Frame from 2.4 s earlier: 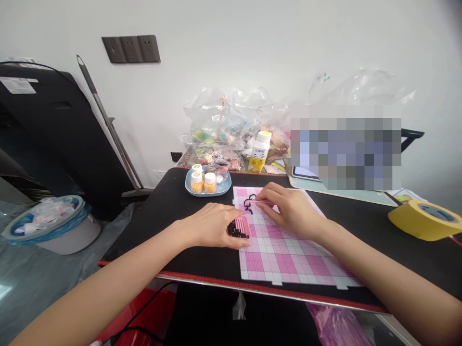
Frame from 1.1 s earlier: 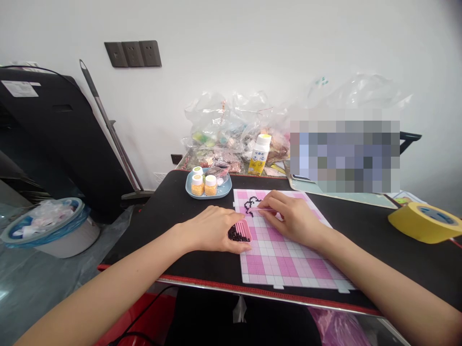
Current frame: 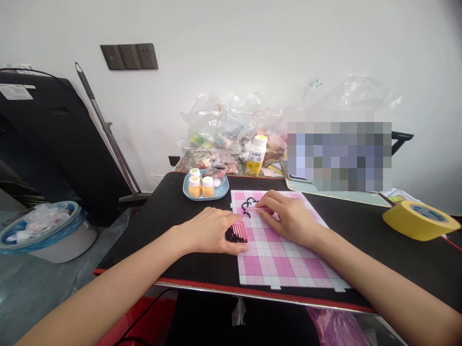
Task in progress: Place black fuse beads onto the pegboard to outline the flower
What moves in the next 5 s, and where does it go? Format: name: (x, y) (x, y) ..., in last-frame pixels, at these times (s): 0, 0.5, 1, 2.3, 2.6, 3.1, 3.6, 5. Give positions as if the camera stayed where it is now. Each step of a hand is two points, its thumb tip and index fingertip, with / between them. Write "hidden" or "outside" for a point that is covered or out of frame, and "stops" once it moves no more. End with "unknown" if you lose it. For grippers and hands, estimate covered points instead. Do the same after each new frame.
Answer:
pink tweezers: (258, 209) (258, 209) (257, 210) (258, 210) (251, 224) (251, 226) (251, 226) (255, 211)
right hand: (260, 210)/(257, 210) (259, 210)/(256, 210) (258, 211)/(256, 211) (261, 213)/(255, 211) (256, 226)/(248, 225) (255, 228)/(250, 228) (255, 229)/(250, 229) (258, 212)/(255, 212)

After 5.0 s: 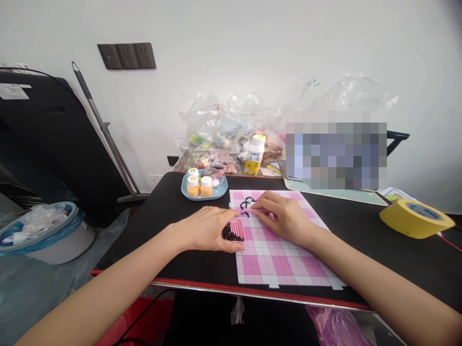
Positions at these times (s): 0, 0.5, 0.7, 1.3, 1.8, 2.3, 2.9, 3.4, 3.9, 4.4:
pink tweezers: (253, 210) (254, 210) (254, 210) (254, 211) (254, 210) (254, 210) (254, 210) (257, 207) (248, 224) (247, 226)
right hand: (257, 212)/(253, 212) (257, 212)/(253, 212) (257, 212)/(254, 212) (256, 212)/(253, 213) (257, 212)/(253, 213) (256, 211)/(253, 212) (257, 212)/(252, 212) (258, 209)/(253, 207) (253, 227)/(244, 224) (252, 227)/(245, 226)

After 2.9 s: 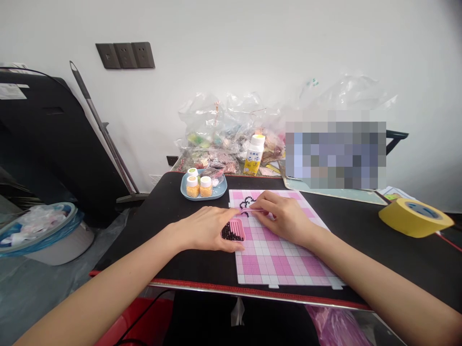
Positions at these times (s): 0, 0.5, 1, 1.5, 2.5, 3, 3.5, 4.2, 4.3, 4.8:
pink tweezers: (253, 210) (256, 207) (247, 224) (246, 225) (253, 210) (254, 211) (257, 208) (249, 225) stops
left hand: (243, 249)/(243, 214) (244, 250)/(242, 215) (244, 250)/(236, 223) (243, 249)/(235, 225) (243, 250)/(241, 217) (244, 249)/(244, 215) (244, 249)/(236, 223) stops
right hand: (256, 211)/(252, 211) (257, 209)/(252, 207) (253, 226)/(243, 224) (252, 227)/(244, 226) (257, 211)/(253, 212) (257, 212)/(253, 212) (258, 211)/(252, 209) (252, 229)/(247, 227) stops

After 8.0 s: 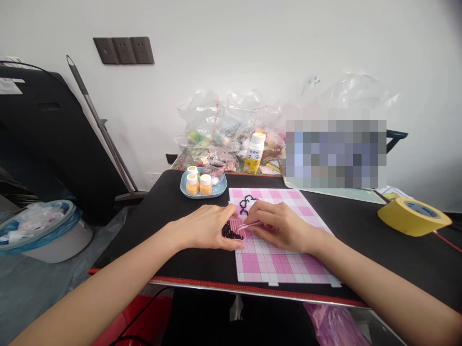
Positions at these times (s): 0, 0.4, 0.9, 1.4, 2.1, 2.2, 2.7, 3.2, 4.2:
pink tweezers: (249, 225) (249, 225) (258, 205) (256, 210) (255, 210) (255, 210) (258, 206) (252, 222) (250, 220)
left hand: (244, 247)/(236, 222) (244, 247)/(236, 222) (244, 248)/(237, 222) (244, 248)/(237, 221) (243, 247)/(245, 215) (244, 247)/(245, 215) (244, 248)/(239, 219) (244, 248)/(237, 222) (244, 247)/(236, 222)
right hand: (252, 228)/(246, 227) (252, 227)/(246, 227) (259, 208)/(255, 208) (258, 211)/(255, 212) (259, 212)/(254, 212) (259, 212)/(254, 212) (259, 209)/(253, 208) (255, 226)/(248, 225) (253, 223)/(247, 222)

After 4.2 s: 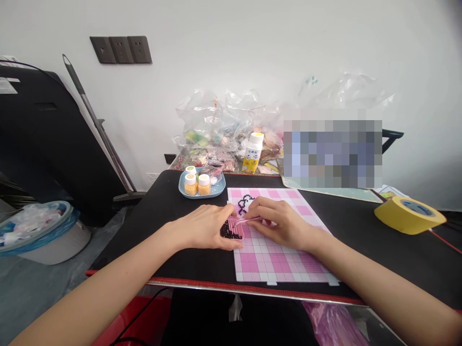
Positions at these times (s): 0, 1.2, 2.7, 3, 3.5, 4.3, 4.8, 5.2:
pink tweezers: (248, 220) (255, 210) (255, 210) (255, 210) (258, 205) (247, 223) stops
left hand: (243, 247)/(235, 222) (243, 247)/(238, 219) (242, 247)/(238, 221) (242, 246)/(245, 215) (243, 247)/(241, 216) (242, 247)/(236, 223) stops
right hand: (252, 222)/(245, 222) (258, 211)/(255, 212) (258, 211)/(255, 212) (258, 211)/(254, 212) (260, 208)/(254, 207) (250, 228)/(244, 225) stops

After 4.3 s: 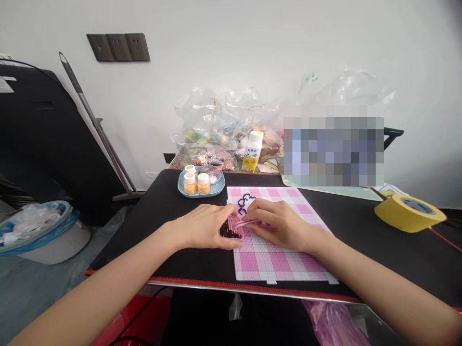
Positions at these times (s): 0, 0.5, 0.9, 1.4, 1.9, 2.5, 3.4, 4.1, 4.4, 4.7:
pink tweezers: (247, 222) (247, 222) (246, 223) (256, 210) (256, 209) (255, 210) (255, 209) (259, 203) (253, 216) (249, 221)
left hand: (242, 246)/(235, 222) (242, 246)/(235, 222) (242, 246)/(235, 223) (242, 246)/(235, 220) (242, 246)/(238, 218) (242, 246)/(241, 215) (243, 245)/(245, 214) (243, 245)/(242, 216) (243, 246)/(235, 220) (242, 246)/(235, 221)
right hand: (250, 227)/(244, 224) (249, 226)/(243, 224) (248, 227)/(243, 224) (259, 211)/(255, 211) (258, 210)/(255, 211) (258, 210)/(254, 211) (258, 210)/(253, 210) (261, 207)/(255, 205) (256, 220)/(248, 218) (252, 225)/(245, 224)

